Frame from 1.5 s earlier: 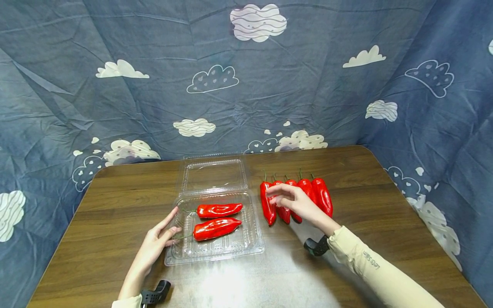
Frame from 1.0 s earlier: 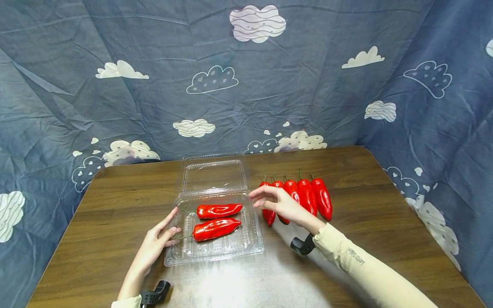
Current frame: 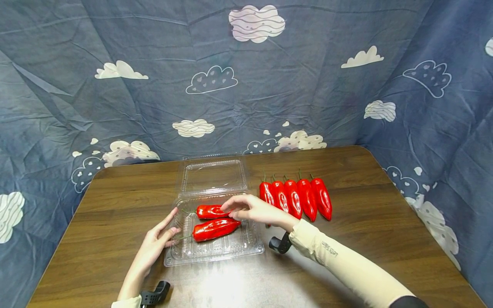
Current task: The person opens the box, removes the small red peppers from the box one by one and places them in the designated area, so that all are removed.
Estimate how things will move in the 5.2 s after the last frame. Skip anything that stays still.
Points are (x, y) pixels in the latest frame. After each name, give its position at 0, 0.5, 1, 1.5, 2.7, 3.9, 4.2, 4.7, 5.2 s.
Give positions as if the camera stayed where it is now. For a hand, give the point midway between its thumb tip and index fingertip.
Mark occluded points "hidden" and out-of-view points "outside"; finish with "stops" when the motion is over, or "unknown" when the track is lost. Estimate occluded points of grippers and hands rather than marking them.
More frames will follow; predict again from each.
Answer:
red pepper: (216, 229) (216, 229) (216, 229) (215, 236) (222, 236) (233, 226) (235, 223) (240, 220) (247, 214)
right hand: (234, 212) (227, 216) (221, 221) (220, 233) (225, 236) (232, 223) (235, 220) (239, 216) (246, 211)

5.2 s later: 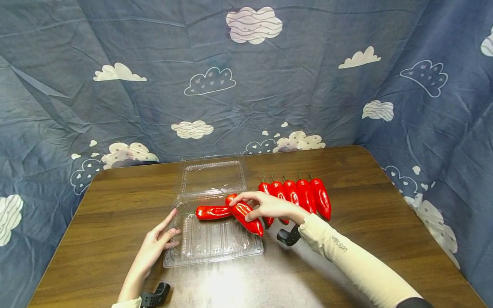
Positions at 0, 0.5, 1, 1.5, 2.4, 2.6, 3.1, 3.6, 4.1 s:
red pepper: (246, 215) (255, 208) (263, 207) (273, 202) (291, 199) (293, 200) (302, 201) (308, 199) (317, 197)
right hand: (245, 211) (255, 204) (264, 200) (275, 195) (292, 191) (294, 192) (303, 192) (310, 190) (318, 187)

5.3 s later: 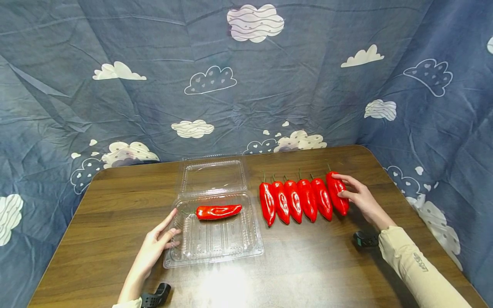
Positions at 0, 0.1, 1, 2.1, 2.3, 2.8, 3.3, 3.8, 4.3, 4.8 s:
right hand: (340, 183) (341, 183) (338, 187) (337, 179) (332, 178) (311, 181) (292, 187) (269, 189) (251, 192) (236, 199)

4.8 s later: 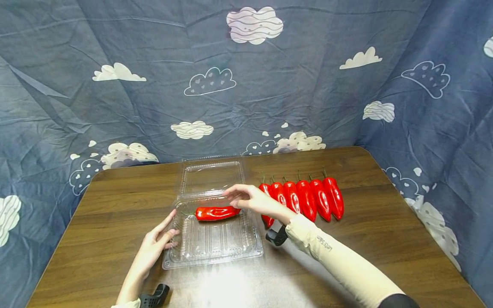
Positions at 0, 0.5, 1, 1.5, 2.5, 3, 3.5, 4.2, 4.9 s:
red pepper: (218, 213) (218, 213) (217, 217) (217, 221) (218, 221) (231, 211) (253, 203) (281, 196) (310, 192)
right hand: (236, 199) (225, 204) (222, 212) (221, 222) (223, 221) (235, 208) (255, 199) (284, 192) (314, 189)

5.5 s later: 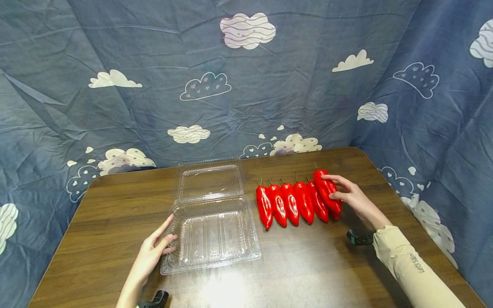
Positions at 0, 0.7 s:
red pepper: (328, 191) (346, 193)
right hand: (330, 185) (349, 186)

